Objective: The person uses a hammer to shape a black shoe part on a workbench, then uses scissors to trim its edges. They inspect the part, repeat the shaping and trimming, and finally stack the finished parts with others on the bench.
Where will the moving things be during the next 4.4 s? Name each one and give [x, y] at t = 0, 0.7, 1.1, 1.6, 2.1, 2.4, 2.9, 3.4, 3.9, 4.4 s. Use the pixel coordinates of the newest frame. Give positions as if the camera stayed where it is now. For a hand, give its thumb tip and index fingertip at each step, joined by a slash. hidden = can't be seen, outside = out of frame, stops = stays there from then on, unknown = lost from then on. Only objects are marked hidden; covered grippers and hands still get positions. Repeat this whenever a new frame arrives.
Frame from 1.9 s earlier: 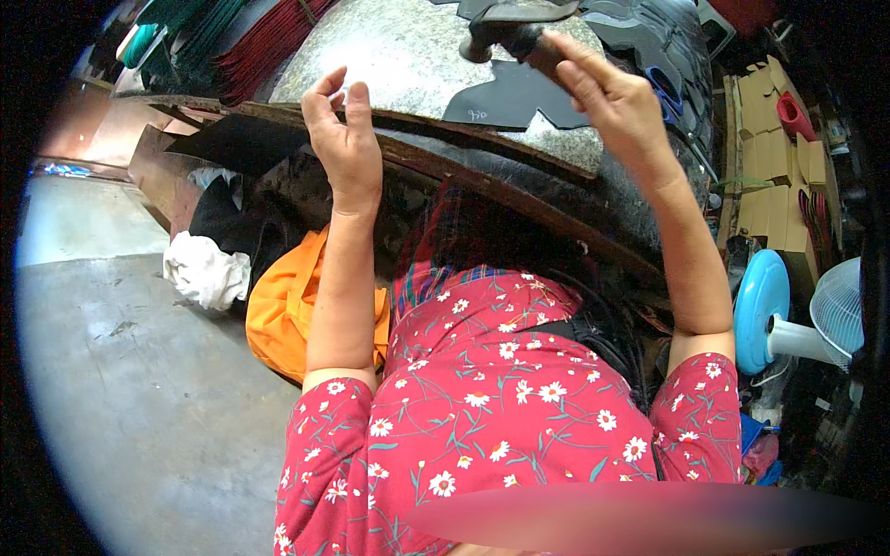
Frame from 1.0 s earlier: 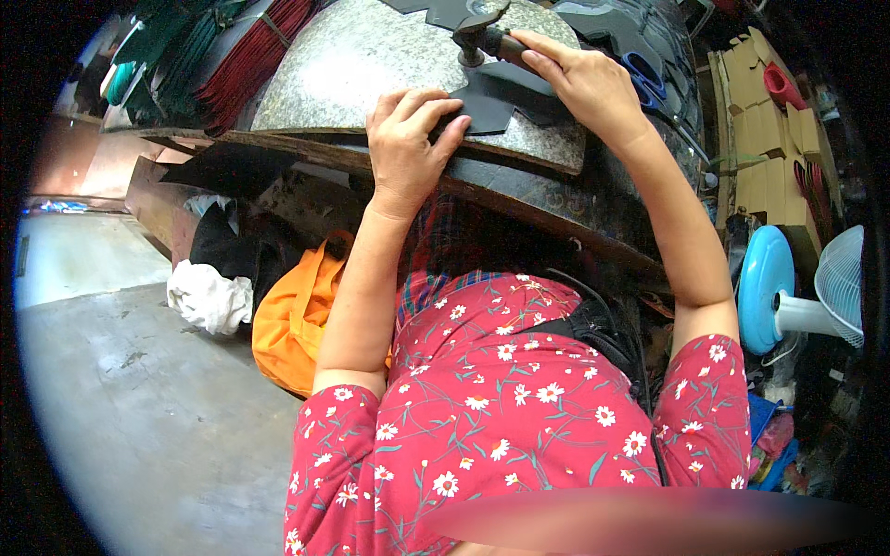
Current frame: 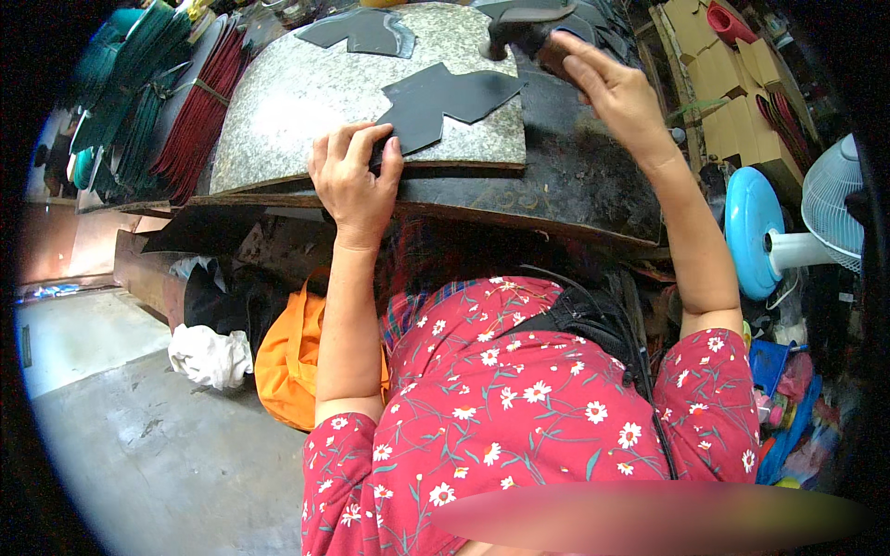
hammer with wooden handle: [545, 46] [526, 57] [460, 33] [476, 34] stops
black shoe part: [442, 100] [431, 100] [444, 121] [438, 121] [471, 30] [476, 33] [451, 114] [536, 24] [545, 24] [558, 23]
left hand: [393, 140]/[387, 130] [377, 148]/[376, 135] [374, 163]/[379, 153] [368, 153]/[367, 143] [350, 114]/[346, 106] [421, 124]/[402, 106] [399, 152]/[399, 119] [383, 113]/[368, 94] [385, 106]/[378, 98] [386, 269]/[379, 250]
right hand: [563, 66]/[551, 42] [545, 64]/[532, 39] [472, 39]/[451, 20] [461, 178]/[425, 135] [504, 44]/[497, 36] [498, 51]/[486, 45] [472, 108]/[467, 79] [559, 16]/outside [454, 81]/[444, 38] [450, 92]/[444, 72]

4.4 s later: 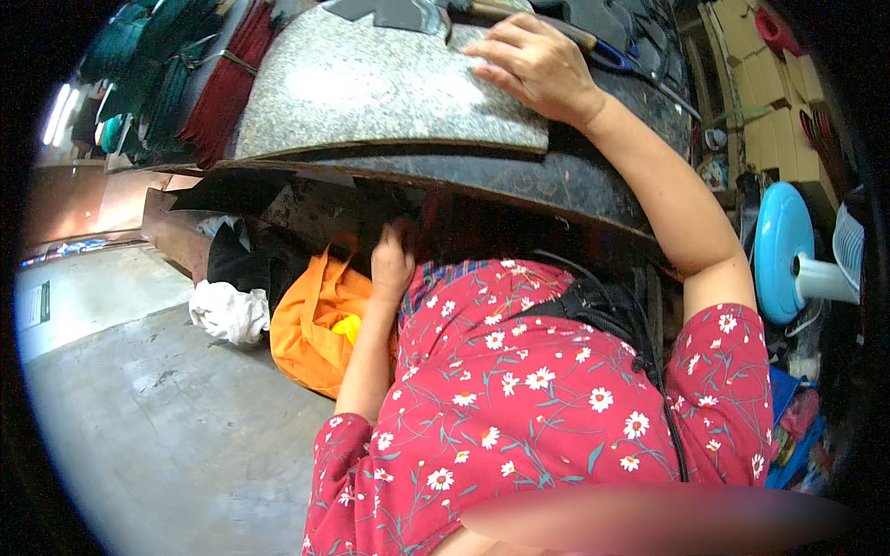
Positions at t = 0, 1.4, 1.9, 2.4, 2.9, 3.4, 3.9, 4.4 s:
black shoe part: [387, 8] [387, 8] [387, 8] [387, 8] [387, 8] [378, 26] [409, 93] [438, 101]
left hand: [409, 239]/[404, 220] [411, 278]/[400, 276] [406, 297]/[390, 285] [395, 293]/[381, 288] [399, 214]/[368, 198] [436, 60]/[417, 34] [483, 149]/[455, 103] [510, 178]/[481, 114]
right hand: [475, 69]/[471, 49] [481, 145]/[480, 122] [491, 209]/[481, 173] [499, 194]/[488, 163] [485, 79]/[473, 44] [477, 65]/[472, 37] [485, 64]/[461, 42] [541, 140]/[533, 110]

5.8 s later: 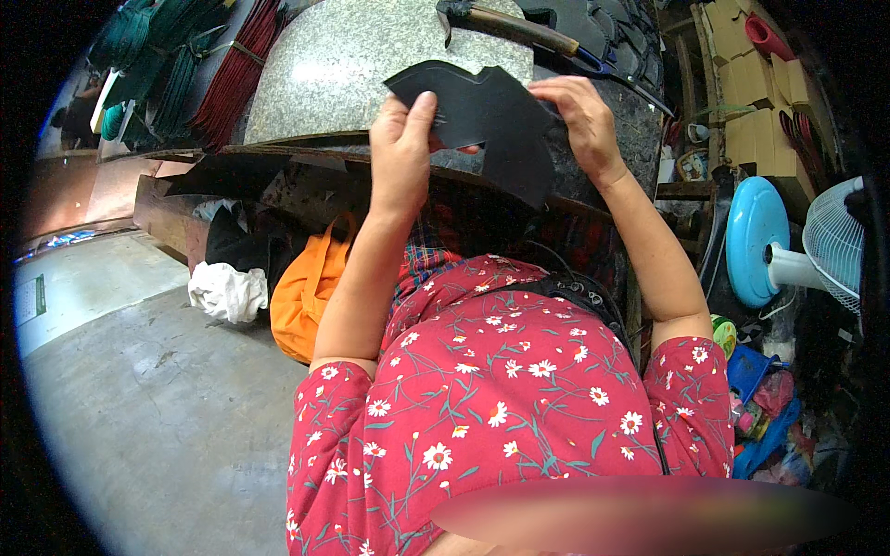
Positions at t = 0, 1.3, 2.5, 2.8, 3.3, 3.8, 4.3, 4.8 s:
black shoe part: [484, 114] [520, 122] [559, 142] [566, 139] [561, 149] stops
left hand: [429, 94]/[438, 96] [439, 98]/[446, 101] [426, 108]/[446, 115] [472, 128]/[461, 106] [484, 139]/[480, 129] [485, 146]/[481, 140] [479, 136]/[476, 126] [487, 136]/[482, 131]
right hand: [548, 99]/[535, 88] [547, 106]/[536, 104] [567, 119]/[565, 111] [582, 119]/[579, 109] [576, 131]/[576, 121] stops

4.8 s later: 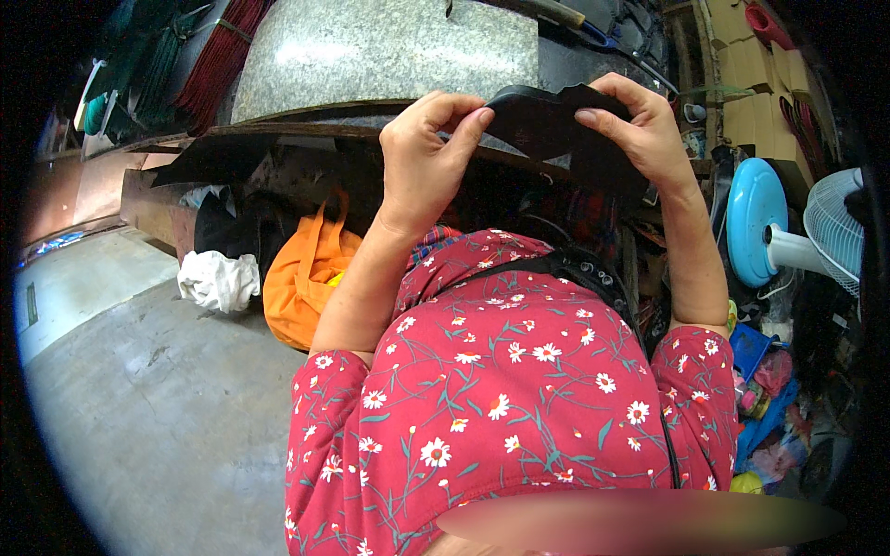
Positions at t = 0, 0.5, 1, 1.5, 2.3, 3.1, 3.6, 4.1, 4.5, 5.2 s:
blue-handled scissors: [616, 49] [616, 49] [616, 49] [616, 49] [636, 91] [590, 70] [579, 97] [590, 102] [553, 118] [585, 109]
black shoe part: [563, 125] [553, 130] [563, 147] [494, 128] [480, 111] [475, 115] [478, 118] [482, 123] stops
left hand: [485, 114]/[479, 108] [475, 117]/[470, 116] [475, 133]/[486, 121] [465, 116]/[470, 95] [472, 82]/[469, 57] [473, 75]/[478, 44] [480, 82]/[483, 55] [482, 83]/[484, 54] [482, 80]/[477, 54] [484, 82]/[481, 60]
right hand: [578, 117]/[579, 103] [565, 121]/[566, 105] [575, 125]/[572, 116] [554, 104]/[551, 98] [657, 128]/[647, 111] [518, 43]/[517, 39] [523, 74]/[523, 66] [524, 68]/[523, 66] [511, 81]/[512, 72] [522, 73]/[520, 69]

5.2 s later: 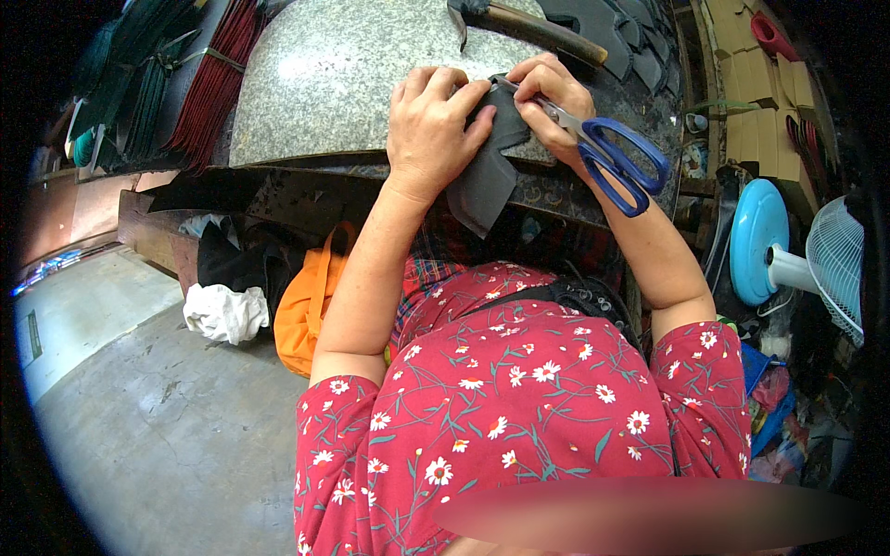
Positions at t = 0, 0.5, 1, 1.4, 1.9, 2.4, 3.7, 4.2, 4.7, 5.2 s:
blue-handled scissors: [591, 142] [570, 144] [598, 126] [594, 131] [575, 143] [583, 136] [585, 130] [592, 125] [597, 114] [587, 122]
left hand: [487, 109]/[484, 86] [484, 105]/[473, 82] [488, 110]/[480, 92] [487, 109]/[479, 93] [483, 106]/[477, 95] [482, 107]/[476, 95] [474, 75]/[464, 75] [476, 99]/[476, 86] stops

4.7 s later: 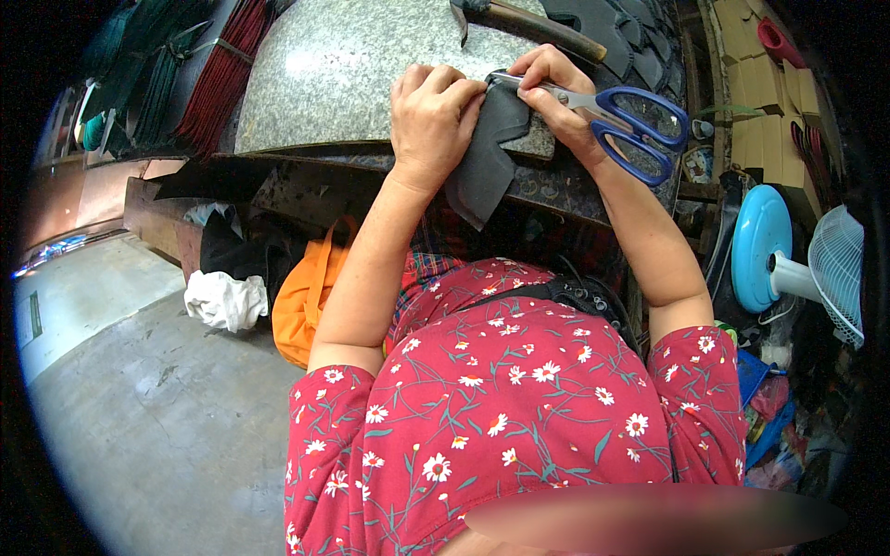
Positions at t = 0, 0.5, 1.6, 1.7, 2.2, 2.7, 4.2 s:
blue-handled scissors: [601, 113] [590, 121] [577, 133] [591, 115] [623, 72] [614, 94] [610, 106]
black shoe part: [487, 143] [487, 143] [486, 145] [485, 145] [485, 138] [474, 136] [535, 185]
left hand: [481, 99]/[480, 91] [480, 96]/[479, 85] [478, 96]/[474, 90] [478, 97]/[473, 90] [474, 94]/[468, 88] [463, 85]/[458, 80] [491, 152]/[486, 138]
right hand: [526, 90]/[527, 89] [519, 98]/[520, 96] [513, 102]/[515, 100] [516, 97]/[518, 96] [552, 81]/[537, 69] [633, 106]/[639, 92] [529, 147]/[525, 147]

